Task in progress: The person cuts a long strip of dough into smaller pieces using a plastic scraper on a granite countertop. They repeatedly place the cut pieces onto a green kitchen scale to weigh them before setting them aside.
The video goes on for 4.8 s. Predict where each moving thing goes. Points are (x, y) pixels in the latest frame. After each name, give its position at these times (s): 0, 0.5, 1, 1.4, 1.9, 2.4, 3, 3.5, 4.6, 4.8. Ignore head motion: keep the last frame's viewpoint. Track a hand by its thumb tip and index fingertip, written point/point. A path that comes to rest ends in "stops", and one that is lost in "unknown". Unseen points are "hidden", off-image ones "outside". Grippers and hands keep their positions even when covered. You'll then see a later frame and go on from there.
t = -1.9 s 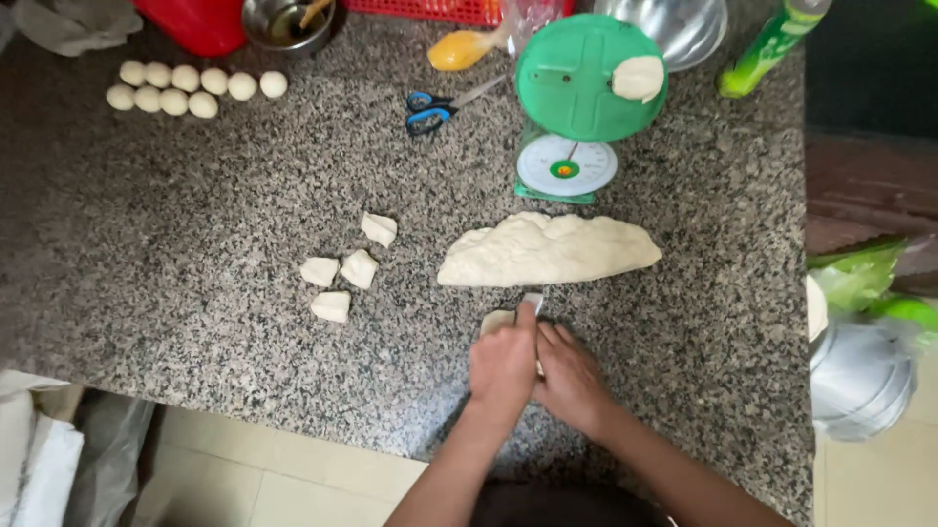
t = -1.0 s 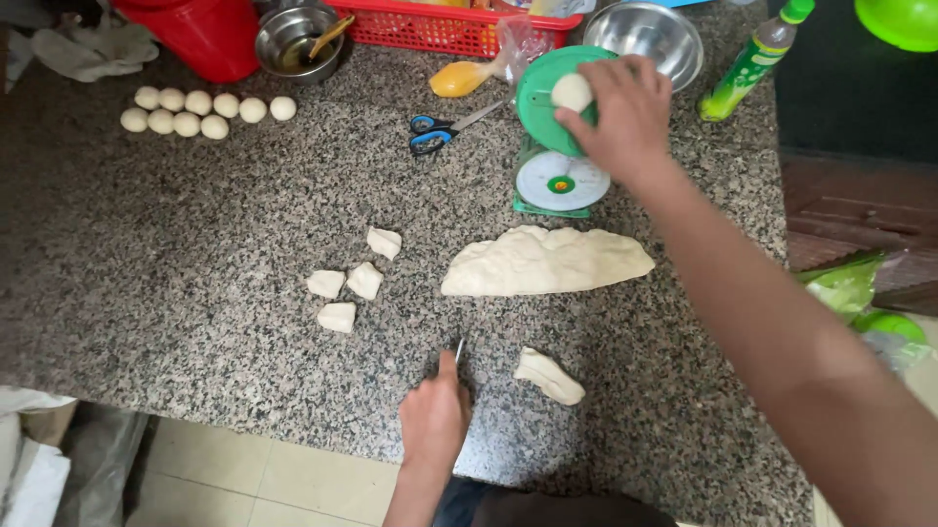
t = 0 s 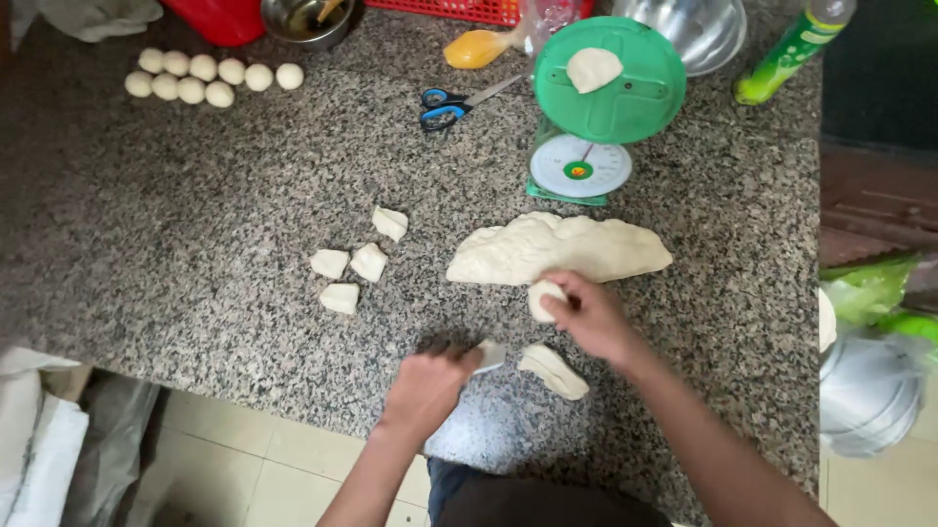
white plastic dough scraper: (487, 356) (452, 420) (411, 420) (412, 365) (409, 362) (450, 347) (499, 350) (509, 339) (438, 353) (437, 352)
small dough piece: (547, 300) (492, 367) (475, 403) (373, 189) (350, 229) stops
short dough piece: (554, 370) (554, 370) (554, 370) (545, 367) (534, 363) (487, 355) (513, 364) stops
left hand: (447, 363)/(465, 353) (431, 422)/(439, 405) (377, 436)/(396, 410) (397, 393)/(396, 372) (389, 384)/(396, 369) (449, 376)/(446, 357) (501, 380)/(494, 368) (492, 377)/(497, 349) (430, 387)/(426, 353) (437, 386)/(425, 360)
right hand: (547, 302)/(538, 284) (487, 371)/(474, 352) (465, 422)/(462, 409) (336, 207)/(340, 175) (520, 386)/(546, 335) (486, 375)/(493, 326) (508, 370)/(500, 352) (505, 374)/(505, 348) (587, 76)/(627, 52) (566, 83)/(597, 57)

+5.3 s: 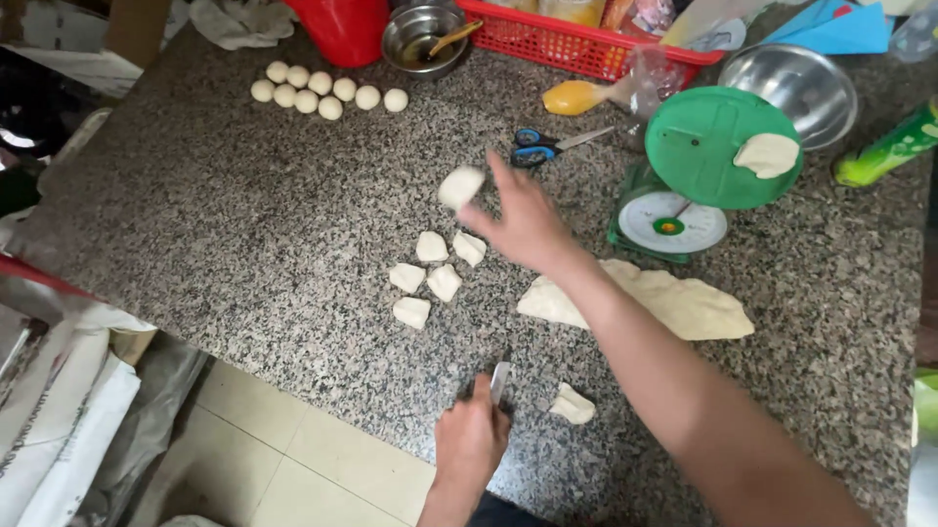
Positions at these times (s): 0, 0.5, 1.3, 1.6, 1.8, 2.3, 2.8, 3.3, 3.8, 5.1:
white plastic dough scraper: (500, 381) (568, 390) (530, 388) (534, 379) (525, 380) (693, 360) (753, 320) (762, 311) (509, 368) (787, 293)
small dough piece: (460, 186) (444, 214) stops
small dough piece: (767, 154) (767, 154) (767, 154) (767, 154) (793, 180) (859, 246) (778, 366) (755, 370) (570, 356) hidden
short dough piece: (573, 404) (581, 408) (568, 403) (630, 260) (716, 138) stops
left hand: (492, 413)/(486, 394) (574, 430)/(554, 386) (525, 423)/(518, 405) (527, 412)/(522, 395) (522, 410)/(516, 391) (683, 386)/(681, 359) (754, 353)/(738, 321) (759, 344)/(744, 308) (499, 407)/(496, 373) (754, 297)/(807, 274)
right hand: (456, 212)/(487, 148) (589, 434)/(590, 398) (555, 417)/(562, 390) (626, 274)/(627, 236) (703, 149)/(731, 114) (882, 247)/(873, 231) (783, 359)/(770, 345) (747, 368)/(745, 351) (575, 356)/(582, 326) (707, 307)/(757, 299)

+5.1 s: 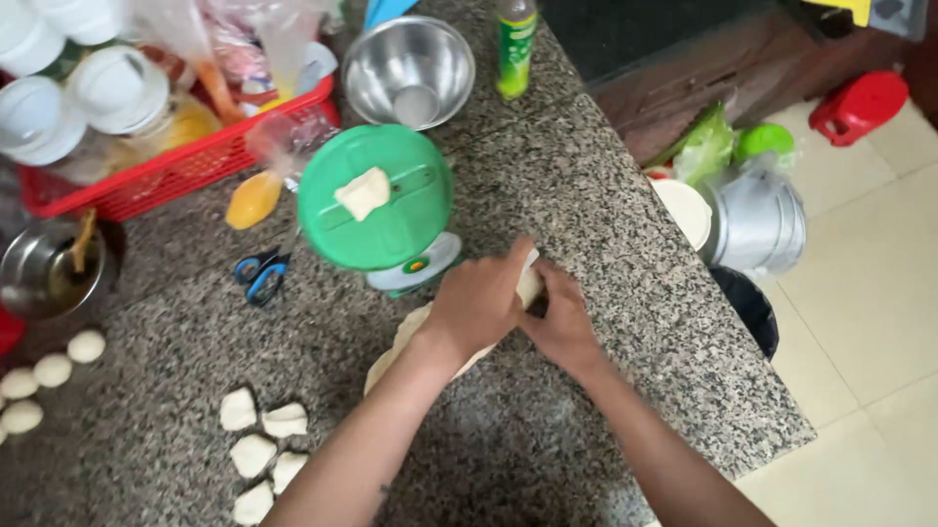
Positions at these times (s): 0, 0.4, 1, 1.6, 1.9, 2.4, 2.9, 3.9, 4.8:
white plastic dough scraper: (529, 261) (532, 265) (539, 280) (513, 264) (505, 291) (491, 334) (498, 315) (430, 379) (356, 460)
long thin dough strip: hidden hidden hidden (490, 334) (488, 336) (486, 325) (474, 383) (453, 385) (448, 496)
left hand: (512, 285)/(529, 232) (516, 293)/(528, 248) (520, 307)/(536, 273) (502, 283)/(505, 248) (458, 354)/(480, 327) (471, 354)/(489, 328) (483, 330)/(493, 314) (410, 411)/(425, 375) (350, 482)/(361, 464)
right hand: (499, 300)/(526, 258) (514, 299)/(532, 276) (526, 308)/(536, 287) (517, 331)/(550, 296) (470, 347)/(505, 321) (476, 352)/(501, 336) (486, 403)/(513, 384) (415, 418)/(437, 377) (494, 499)/(474, 441)

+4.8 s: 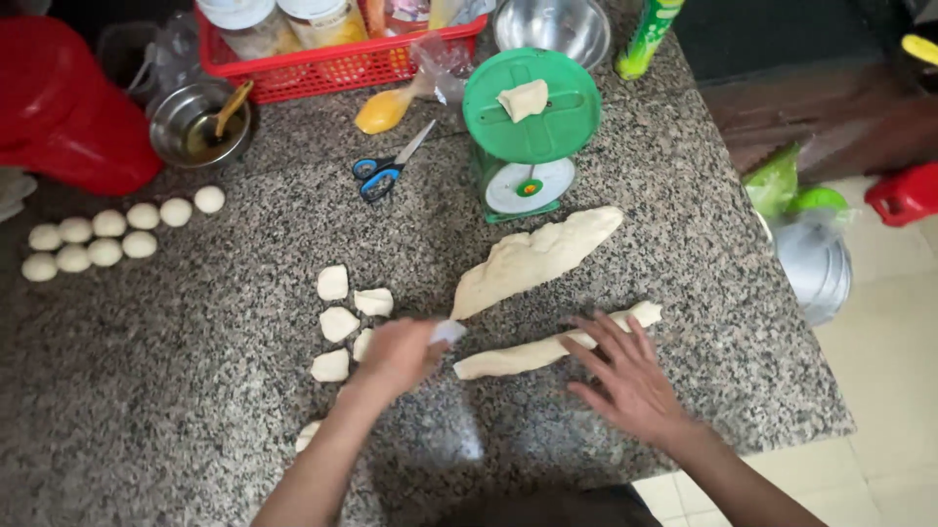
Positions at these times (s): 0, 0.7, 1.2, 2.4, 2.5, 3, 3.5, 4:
white plastic dough scraper: (446, 334) (532, 368) (459, 395) (524, 343) (519, 334) (490, 411) (482, 408) (496, 390)
short dough piece: (523, 100) (523, 100) (523, 100) (523, 100) (523, 100) (523, 100) (523, 100) (526, 127)
long thin dough strip: (557, 347) (599, 346) (608, 370) (610, 367) (612, 369) (626, 371) stops
small dough piece: hidden hidden hidden (498, 374) (498, 374) (498, 377) (575, 107) hidden
left hand: (438, 349)/(446, 340) (534, 377)/(517, 363) (471, 401)/(452, 402) (528, 374)/(517, 347) (524, 364)/(512, 347) (505, 443)/(485, 424) (493, 437)/(465, 415) (495, 416)/(485, 399)
right hand: (568, 388)/(559, 336) (619, 352)/(613, 324) (569, 400)/(548, 353) (537, 382)/(520, 357) (539, 392)/(523, 365) (494, 393)/(479, 366) (558, 123)/(572, 64) (523, 138)/(521, 100)

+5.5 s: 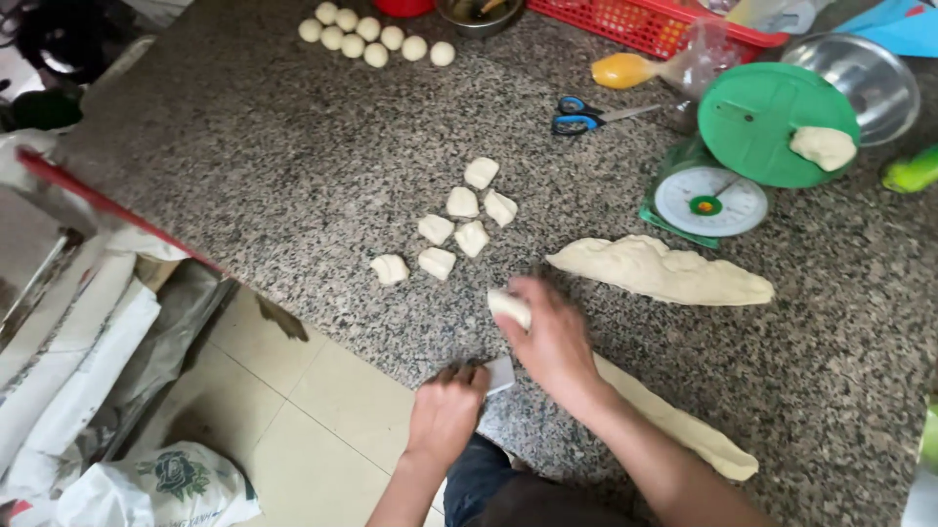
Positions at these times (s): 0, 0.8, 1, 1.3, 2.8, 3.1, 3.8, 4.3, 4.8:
white plastic dough scraper: (497, 375) (577, 339) (572, 330) (604, 357) (558, 365) (606, 366) (547, 383) (523, 396) (498, 395)
short dough piece: (509, 307) (441, 294) stops
long thin dough strip: (660, 413) (669, 411) (667, 407) (675, 403) (696, 423) stops
small dough piece: (822, 146) (822, 146) (822, 146) (822, 146) (806, 154) (723, 250) (563, 347) (550, 367) (550, 374)
left hand: (472, 389)/(475, 385) (572, 380)/(570, 351) (564, 369)/(566, 337) (591, 400)/(597, 363) (526, 377)/(543, 379) (564, 368)/(593, 365) (516, 376)/(532, 373) (503, 389)/(529, 371) (474, 398)/(489, 373)
right hand: (502, 319)/(512, 286) (593, 389)/(601, 354) (597, 386)/(602, 360) (604, 377)/(602, 363) (807, 169)/(819, 140) (726, 252)/(727, 238) (568, 348)/(563, 335) (560, 368)/(545, 348) (562, 386)/(557, 365)

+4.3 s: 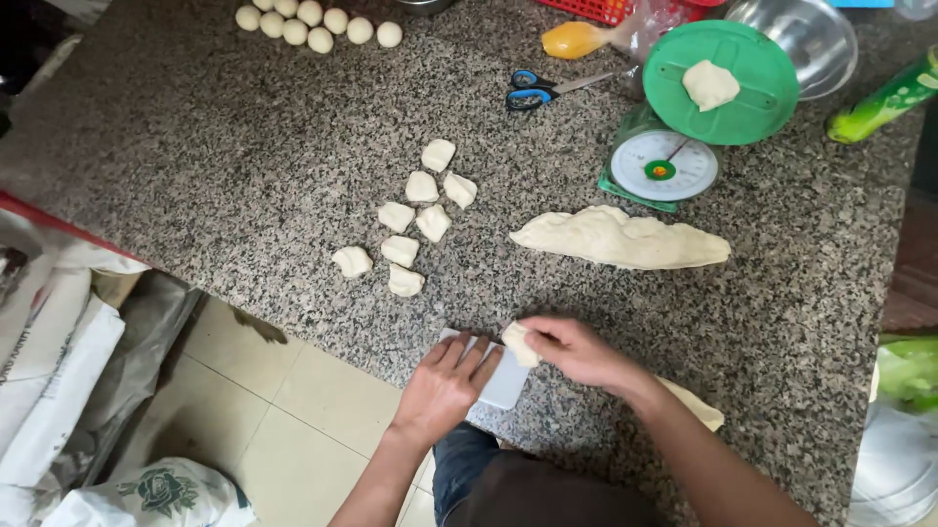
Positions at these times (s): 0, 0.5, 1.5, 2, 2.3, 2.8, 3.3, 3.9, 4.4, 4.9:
white plastic dough scraper: (492, 373) (470, 376) (479, 339) (529, 324) (491, 312) (552, 319) (568, 290) (499, 312) stops
long thin dough strip: (677, 398) (677, 398) (632, 376) (613, 358) (584, 341) (584, 341) (629, 365) (592, 354) stops
small dough piece: (520, 343) (521, 350) (453, 269) stops
small dough piece: (709, 85) (709, 85) (709, 85) (709, 85) (709, 85) (709, 85) (709, 85) (709, 85) (709, 85) (596, 44)
small dough piece: hidden hidden hidden hidden hidden (530, 303) (530, 303) (536, 279) (744, 101) (768, 98)
left hand: (473, 368)/(497, 348) (446, 381)/(459, 354) (470, 363)/(467, 326) (543, 352)/(531, 317) (496, 344)/(484, 320) (522, 346)/(543, 326) (555, 312)/(555, 300) (494, 349)/(487, 318) (494, 347)/(486, 319) (493, 341)/(481, 309)
right hand: (528, 342)/(513, 324) (532, 359)/(526, 340) (602, 384)/(628, 342) (581, 352)/(592, 340) (552, 370)/(571, 313) (551, 342)/(549, 325) (552, 345)/(553, 324) (522, 294)/(528, 272) (711, 89)/(746, 68) (604, 46)/(630, 8)

